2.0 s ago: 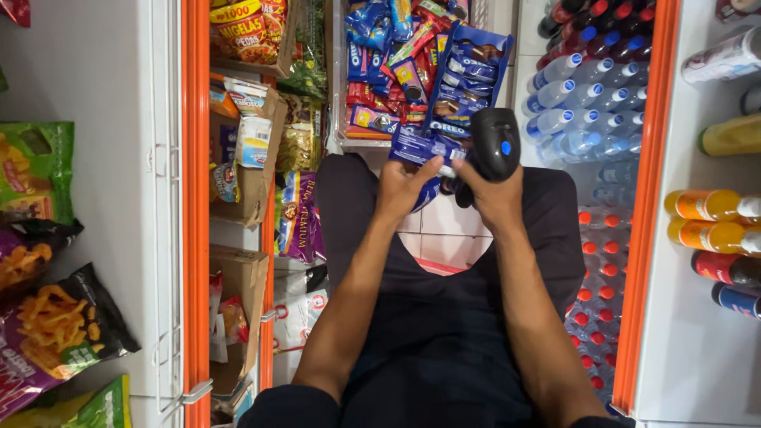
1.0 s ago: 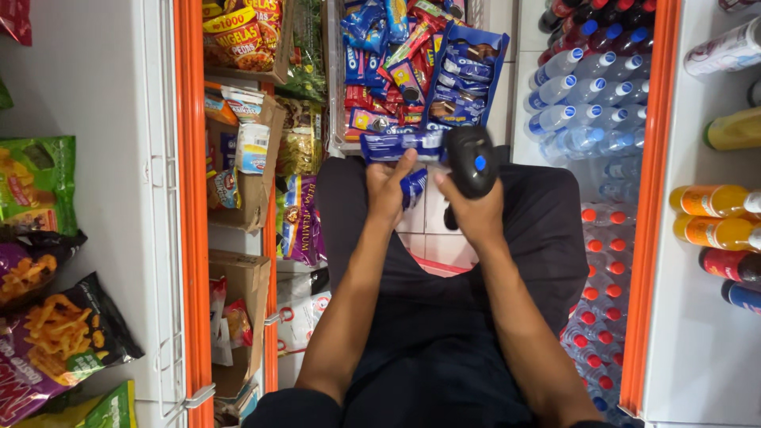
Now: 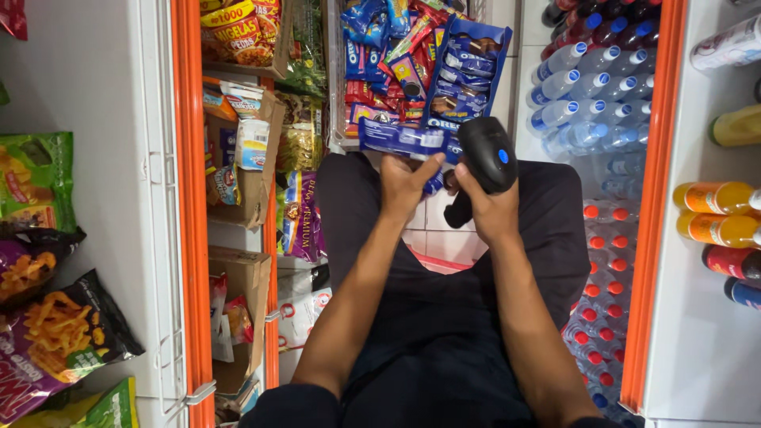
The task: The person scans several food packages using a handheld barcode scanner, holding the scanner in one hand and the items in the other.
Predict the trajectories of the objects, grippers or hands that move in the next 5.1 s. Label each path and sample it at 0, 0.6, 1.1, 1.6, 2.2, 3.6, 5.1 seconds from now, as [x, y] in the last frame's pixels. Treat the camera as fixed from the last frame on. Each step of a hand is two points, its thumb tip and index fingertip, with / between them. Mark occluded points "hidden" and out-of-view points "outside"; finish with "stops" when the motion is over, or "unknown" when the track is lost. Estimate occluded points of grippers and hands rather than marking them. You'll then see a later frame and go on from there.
black barcode scanner: [487, 153] [454, 168] [491, 149] [519, 107] [523, 105] [512, 130] [449, 141]
dark blue Oreo snack packet: [407, 139] [386, 131] [435, 148] [459, 88] [472, 71] hidden hidden
dark blue Oreo snack packet: [432, 183] [434, 197] [436, 207] [436, 175] hidden hidden hidden
left hand: [440, 158]/[430, 141] [424, 144]/[410, 132] [452, 192]/[442, 158] [454, 104]/[450, 80] [449, 91]/[452, 49] [479, 177]/[472, 134] [455, 172]/[450, 154]
right hand: [457, 168]/[460, 163] [431, 185]/[432, 183] [455, 166]/[465, 155] [489, 117]/[504, 114] [491, 117]/[507, 109] [493, 135]/[490, 131] [477, 159]/[466, 140]

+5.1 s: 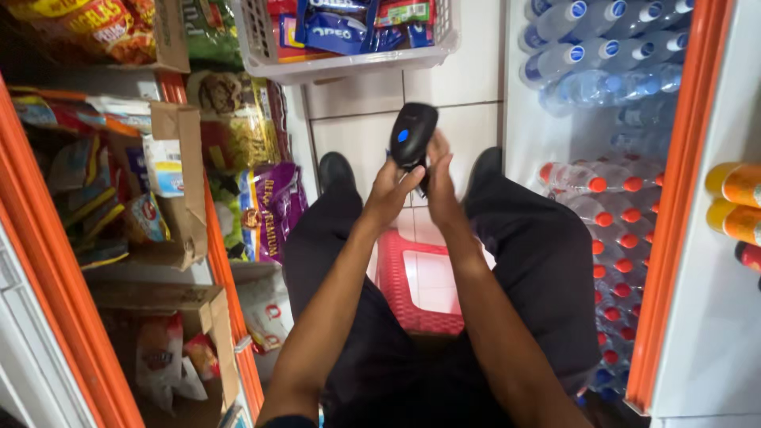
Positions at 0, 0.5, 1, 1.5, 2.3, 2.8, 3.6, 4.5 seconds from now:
black barcode scanner: [413, 134] [413, 137] [407, 130] [408, 133] [412, 126] [401, 147] [406, 145] [428, 153]
dark blue Oreo snack packet: hidden hidden [402, 158] [401, 161] [468, 140] [453, 134] [461, 128] [470, 137]
left hand: [423, 175]/[418, 149] [412, 153]/[404, 137] [409, 146]/[401, 137] [409, 148]/[400, 140] [421, 154]/[424, 152] [400, 169]/[395, 150] [405, 162]/[397, 147] [421, 167]/[412, 156]
right hand: [449, 157]/[435, 129] [414, 179]/[430, 167] [399, 177]/[406, 166] [398, 178]/[403, 168] [453, 145]/[465, 122] [457, 136]/[452, 120] [467, 128]/[460, 110] [474, 108]/[473, 122]

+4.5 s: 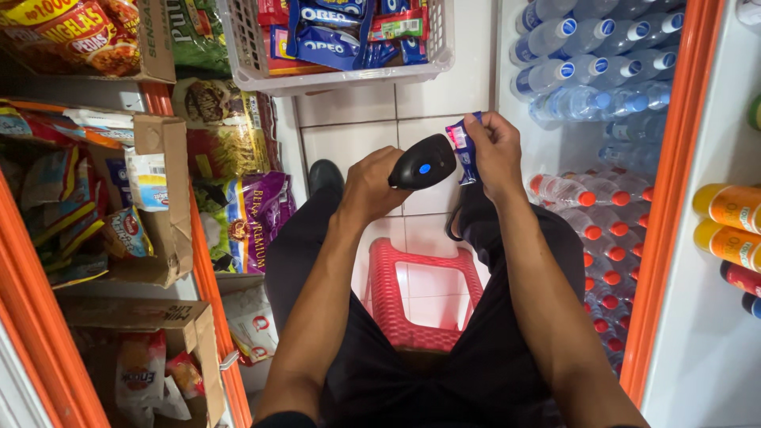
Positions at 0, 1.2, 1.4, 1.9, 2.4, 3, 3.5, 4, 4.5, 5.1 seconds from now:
black barcode scanner: [423, 164] [422, 160] [420, 169] [406, 221] [402, 235] [404, 227] [400, 190] [465, 205] [455, 159] [444, 212]
dark blue Oreo snack packet: [465, 147] [457, 146] [460, 148] [461, 187] [459, 205] [452, 212] [372, 193] [384, 224] [392, 159] [373, 213]
left hand: [416, 177]/[407, 167] [414, 176]/[409, 164] [407, 185]/[403, 172] [397, 242]/[393, 220] [392, 257]/[378, 245] [397, 249]/[385, 232] [423, 222]/[410, 205] [395, 241]/[392, 188] [407, 200]/[407, 118] [384, 244]/[383, 172]
right hand: [469, 119]/[468, 132] [458, 118]/[460, 138] [462, 118]/[465, 141] [460, 156]/[459, 174] [460, 171]/[458, 191] [463, 171]/[463, 188] [419, 239]/[422, 201] [457, 238]/[462, 215] [465, 191]/[467, 162] [450, 244]/[455, 214]

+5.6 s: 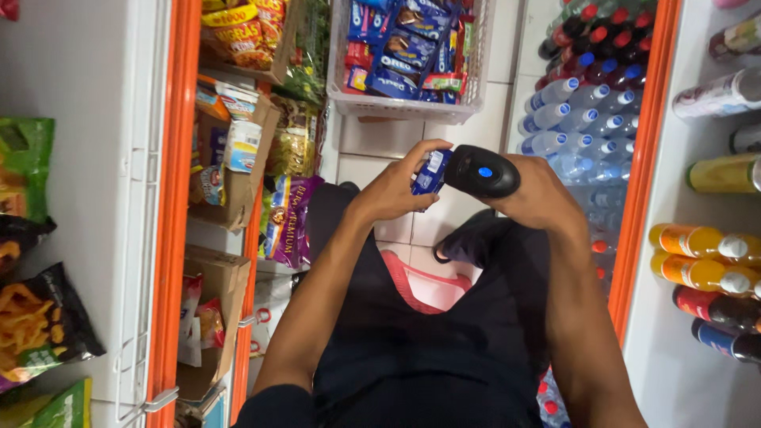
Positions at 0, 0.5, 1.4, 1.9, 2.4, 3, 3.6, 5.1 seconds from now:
black barcode scanner: [482, 172] [462, 108] [387, 92] [402, 104] [491, 113] [511, 99] [568, 146] outside
dark blue Oreo snack packet: [430, 171] [420, 102] hidden hidden hidden hidden hidden hidden
blue Oreo display box: [410, 45] [410, 45] [410, 45] [410, 45] [409, 96] [451, 80] [517, 125] outside
white plastic basket of snacks: [409, 48] [409, 48] [417, 58] [410, 69] [417, 82] stops
left hand: [433, 201]/[445, 144] [426, 111]/[408, 93] [382, 155]/[385, 143] [388, 177]/[384, 158] [390, 113]/[370, 99] [407, 97]/[408, 94] [493, 162]/[472, 124] [641, 296]/[642, 263]
right hand: [479, 195]/[485, 176] [434, 132]/[444, 121] [407, 114]/[403, 92] [408, 127]/[413, 100] [466, 127]/[470, 127] [478, 117]/[492, 109] [525, 169]/[548, 141] [744, 309]/outside

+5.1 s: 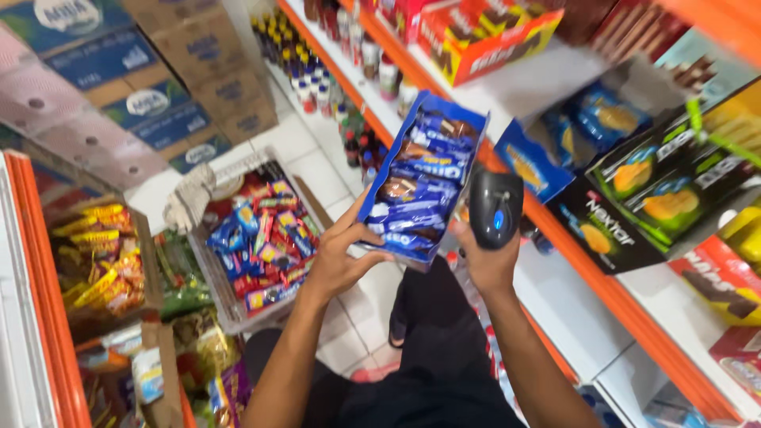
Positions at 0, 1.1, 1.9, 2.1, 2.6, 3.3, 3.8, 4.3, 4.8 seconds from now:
black barcode scanner: [495, 208] [425, 191] [444, 158] [455, 152] [467, 140] [319, 256] [326, 252] [326, 247] [323, 240]
blue Oreo display box: [423, 178] [461, 116] [510, 83] [523, 77] [541, 64] hidden hidden hidden hidden
blue and yellow biscuit packet: hidden hidden hidden hidden hidden [240, 234] [240, 234] [242, 227] [257, 231]
left hand: [394, 258]/[377, 242] [393, 165]/[389, 153] [456, 115]/[434, 88] [469, 106]/[443, 86] [453, 110]/[458, 82] [283, 295]/[279, 293] [242, 252]/[237, 225] [245, 217]/[229, 222] [261, 231]/[243, 233]
right hand: [454, 225]/[477, 202] [423, 189]/[436, 169] [436, 167]/[461, 133] [432, 170]/[456, 140] [443, 150]/[469, 117] [313, 274]/[317, 255] [319, 268]/[327, 265] [319, 264]/[322, 265] [317, 256]/[318, 251]

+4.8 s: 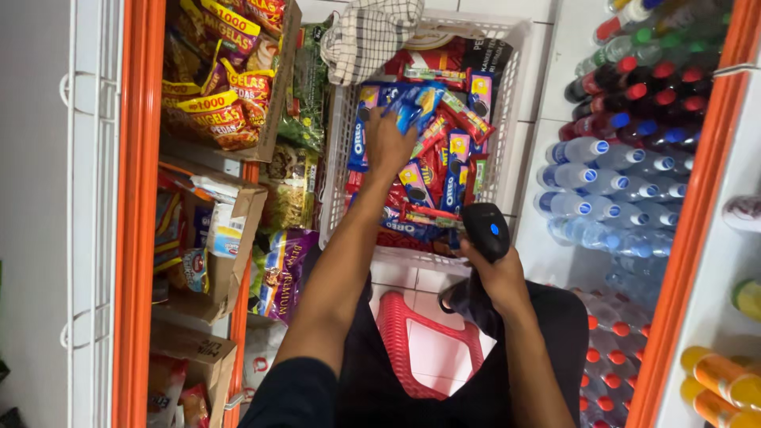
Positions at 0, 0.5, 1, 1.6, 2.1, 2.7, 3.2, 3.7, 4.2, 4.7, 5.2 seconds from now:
black barcode scanner: [485, 231] [489, 234] [484, 222] [489, 258] [514, 309] [526, 356] [544, 356] [510, 346] [438, 368] [501, 312] [535, 298]
blue and yellow biscuit packet: [404, 112] [410, 106] [421, 197] [414, 236] [446, 296] [439, 296] [443, 294] [420, 258] [416, 244] [442, 281] [480, 272]
blue and yellow biscuit packet: [426, 103] [427, 94] [451, 186] [446, 206] stops
small dark blue snack packet: hidden [397, 91] [417, 174] [399, 189] stops
left hand: [414, 131]/[393, 116] [430, 121]/[403, 110] [431, 211]/[413, 190] [381, 229]/[425, 221] [447, 376]/[426, 294] [392, 364]/[407, 354] [384, 345]/[403, 334] [382, 310]/[383, 305] [378, 289]/[382, 287] [400, 307]/[403, 306] [435, 229]/[430, 215]
right hand: [464, 247]/[467, 235] [464, 247]/[467, 239] [461, 236]/[466, 221] [456, 269]/[466, 253] [467, 319]/[490, 297] [481, 364]/[500, 334] [489, 355]/[517, 339] [473, 358]/[479, 345] [412, 395]/[430, 372] [462, 326]/[473, 305] [500, 300]/[510, 295]

